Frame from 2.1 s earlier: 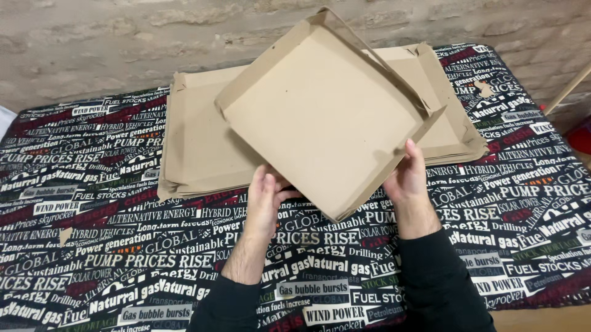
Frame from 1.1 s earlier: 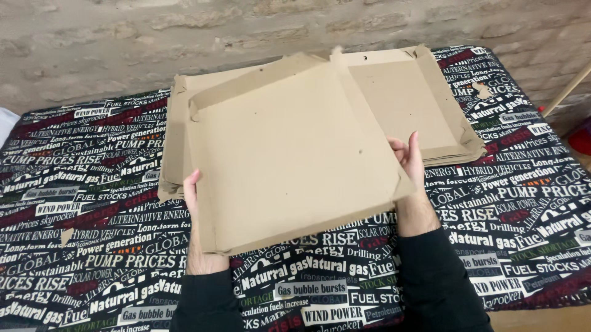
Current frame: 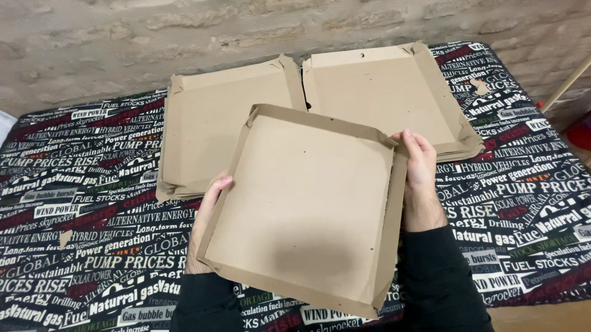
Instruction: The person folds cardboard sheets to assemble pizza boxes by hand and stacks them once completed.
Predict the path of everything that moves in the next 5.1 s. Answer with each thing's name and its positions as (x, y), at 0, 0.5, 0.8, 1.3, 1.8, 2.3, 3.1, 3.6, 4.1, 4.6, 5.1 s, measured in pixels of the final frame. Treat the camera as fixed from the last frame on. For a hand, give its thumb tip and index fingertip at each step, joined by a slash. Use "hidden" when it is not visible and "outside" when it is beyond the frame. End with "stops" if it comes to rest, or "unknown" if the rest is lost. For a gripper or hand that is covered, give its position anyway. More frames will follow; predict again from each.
brown cardboard pizza box base: (303, 207) (299, 205) (297, 206) (300, 206) (299, 212) (300, 213) (299, 213) (291, 179) (270, 151) (256, 157) (241, 149)
left hand: (236, 171)/(236, 162) (236, 175)/(235, 166) (241, 172)/(239, 161) (238, 170)/(237, 162) (238, 172)/(241, 161) (234, 179)/(244, 165) (236, 171)/(239, 162) (225, 168)/(225, 167) (182, 162)/(188, 165) (309, 220)/(297, 194) (284, 206)/(278, 202)
right hand: (406, 130)/(399, 134) (394, 134)/(397, 138) (393, 132)/(391, 141) (395, 138)/(398, 132) (393, 140)/(389, 140) (392, 141)/(387, 142) (390, 141)/(385, 142) (384, 137)/(384, 127) (354, 153)/(350, 139) (323, 177)/(324, 154) (371, 167)/(373, 153)

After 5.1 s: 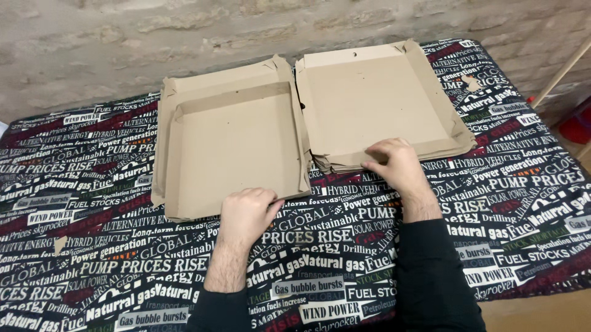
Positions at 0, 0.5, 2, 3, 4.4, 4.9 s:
brown cardboard pizza box base: (235, 150) (233, 152) (220, 155) stops
brown cardboard pizza box lid: (377, 104) (378, 104) (376, 115) (379, 116) (331, 126) (318, 108)
left hand: (280, 206)/(273, 203) (284, 197)/(271, 192) (310, 165)/(311, 161) (315, 161)/(319, 159) (235, 176)/(212, 156) (262, 176)/(254, 158)
right hand: (365, 165)/(367, 151) (350, 164)/(356, 151) (361, 146)/(359, 144) (352, 154)/(350, 152) (409, 133)/(398, 136) (351, 159)/(347, 149)

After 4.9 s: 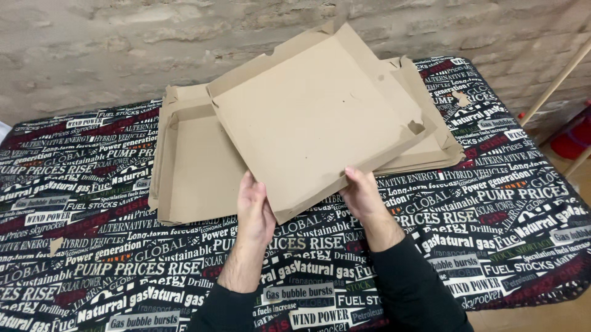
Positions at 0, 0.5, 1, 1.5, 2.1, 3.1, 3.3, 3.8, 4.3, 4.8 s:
brown cardboard pizza box lid: (316, 120) (315, 132) (319, 162) (341, 119) (331, 129) (331, 105) (328, 114) (334, 154) (341, 120) (336, 118)
left hand: (260, 183)/(253, 166) (226, 174)/(230, 159) (204, 178)/(234, 171) (322, 216)/(308, 186) (324, 224)/(305, 195) (276, 191)/(265, 173) (257, 185)/(250, 170) (240, 191)/(240, 173) (311, 218)/(298, 193) (344, 227)/(338, 217)
right hand: (347, 169)/(344, 159) (443, 140)/(390, 121) (411, 146)/(404, 148) (400, 150)/(391, 141) (399, 142)/(384, 134) (370, 164)/(365, 141) (452, 143)/(398, 109) (416, 149)/(412, 150) (419, 133)/(402, 126) (385, 155)/(386, 149)

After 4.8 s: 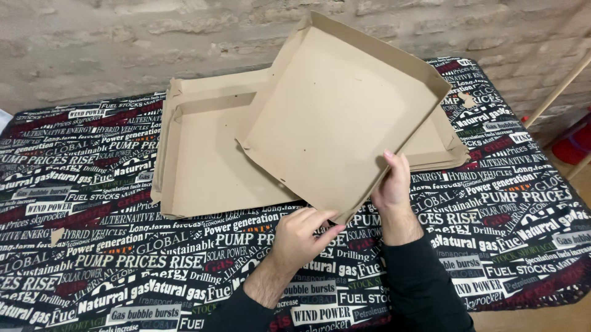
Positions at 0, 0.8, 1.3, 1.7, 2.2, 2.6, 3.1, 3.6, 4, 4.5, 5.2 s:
brown cardboard pizza box lid: (340, 115) (408, 96) (361, 34) (267, 44) (200, 118) (224, 145) (233, 150) (233, 153) (234, 154) (221, 162) (91, 132)
left hand: (345, 225)/(339, 215) (190, 218)/(164, 192) (193, 219)/(172, 202) (194, 218)/(175, 202) (192, 219)/(174, 203) (187, 215)/(171, 200) (182, 217)/(159, 195) (181, 223)/(173, 194) (175, 210)/(156, 198) (180, 216)/(174, 214) (67, 191)/(70, 189)
right hand: (388, 154)/(388, 148) (448, 131)/(462, 123) (376, 66)/(392, 42) (276, 73)/(284, 41) (220, 129)/(220, 108) (238, 201)/(227, 178) (242, 214)/(225, 191) (296, 188)/(296, 171) (294, 190)/(305, 186) (279, 207)/(286, 209) (274, 236)/(273, 239)

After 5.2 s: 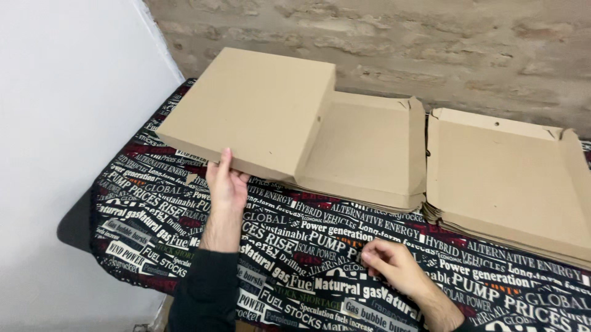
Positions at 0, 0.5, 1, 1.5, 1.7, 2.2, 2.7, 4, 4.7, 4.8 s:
brown cardboard pizza box lid: (254, 111) (214, 122) (226, 109) stops
brown cardboard pizza box base: (356, 148) (356, 148) (356, 148) (356, 148) (356, 148) (353, 140) (369, 138) (464, 169) (471, 167) (472, 167)
left hand: (227, 150)/(224, 149) (200, 143)/(181, 157) (209, 136)/(204, 139) (261, 130)/(252, 124) (360, 185)/(357, 171) (375, 191)/(374, 190) (382, 178)/(386, 175) (416, 243)/(410, 236) (413, 235)/(412, 233) (414, 235)/(412, 233)
right hand: (364, 257)/(361, 259) (361, 263)/(360, 263) (363, 269)/(362, 267) (355, 265)/(354, 264) (354, 264)/(355, 264) (351, 265)/(351, 265) (433, 220)/(420, 223) (490, 223)/(475, 212) stops

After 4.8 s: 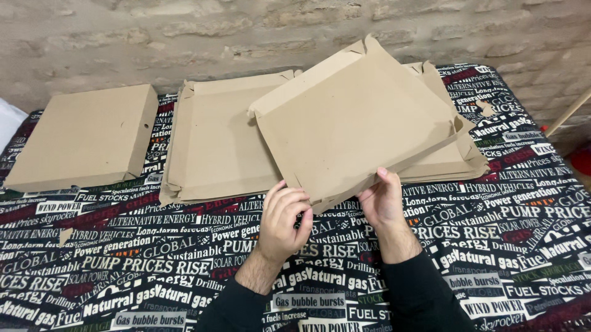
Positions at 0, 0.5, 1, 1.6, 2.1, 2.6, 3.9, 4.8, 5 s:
brown cardboard pizza box base: (353, 123) (345, 122) (312, 136) (324, 166) (353, 118) (355, 128) (333, 132) (348, 136) (351, 119)
left hand: (313, 209)/(311, 208) (277, 188)/(267, 173) (238, 175)/(247, 170) (212, 166)/(250, 159) (344, 229)/(333, 203) (328, 213)/(325, 211) (276, 180)/(275, 171) (229, 173)/(251, 170) (314, 209)/(304, 181)
right hand: (380, 168)/(369, 163) (382, 172)/(370, 159) (437, 160)/(379, 132) (421, 157)/(413, 160) (386, 161)/(385, 152) (397, 151)/(386, 149) (357, 171)/(356, 163) (426, 157)/(408, 158) (394, 161)/(397, 167)

